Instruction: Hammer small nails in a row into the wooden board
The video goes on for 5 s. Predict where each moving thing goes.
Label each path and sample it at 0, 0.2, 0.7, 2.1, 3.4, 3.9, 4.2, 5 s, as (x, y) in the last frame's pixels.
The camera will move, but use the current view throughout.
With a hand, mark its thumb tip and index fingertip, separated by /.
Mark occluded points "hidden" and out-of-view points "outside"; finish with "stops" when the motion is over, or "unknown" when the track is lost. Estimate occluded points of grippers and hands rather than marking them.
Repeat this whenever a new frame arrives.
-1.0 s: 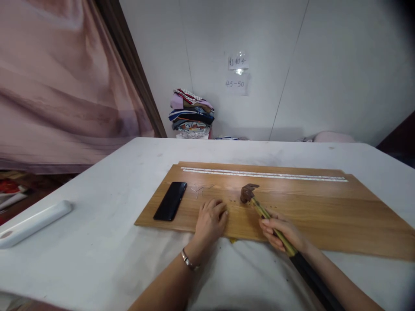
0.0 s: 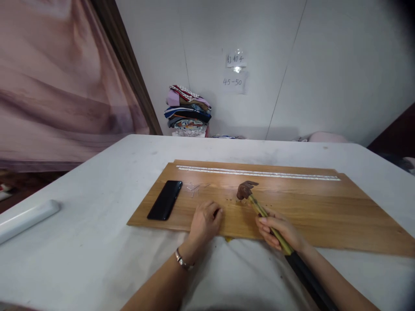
right hand: (259, 219)/(264, 223) (258, 219)/(262, 222) (259, 220)/(260, 218) (258, 219)/(260, 219) (259, 219)/(259, 217) (259, 219)/(262, 221) (259, 219)/(257, 216) (258, 219)/(258, 217)

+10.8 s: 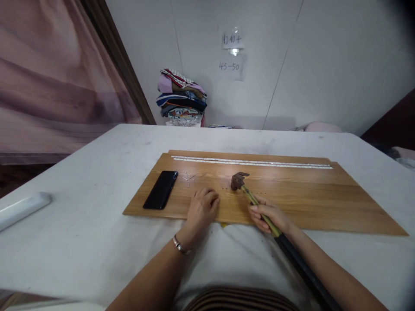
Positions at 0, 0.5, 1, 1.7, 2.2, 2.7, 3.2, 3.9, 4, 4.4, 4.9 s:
claw hammer with yellow and black handle: (275, 231) (277, 231) (277, 230) (276, 230) (276, 230) (281, 223) (218, 187) (197, 212) (198, 212) (201, 212) (201, 214)
left hand: (217, 199)/(219, 199) (217, 200)/(219, 200) (217, 200)/(219, 200) (217, 199)/(219, 200) (217, 199)/(219, 199) (220, 190)/(222, 189) (238, 137)/(239, 151) (227, 182)/(222, 197) (228, 183)/(223, 197) (232, 183)/(228, 198) unknown
right hand: (251, 208)/(253, 207) (253, 207)/(252, 204) (253, 207)/(254, 205) (252, 206)/(257, 209) (253, 206)/(256, 209) (258, 196)/(254, 189) (227, 177)/(227, 146) (278, 183)/(274, 179) stops

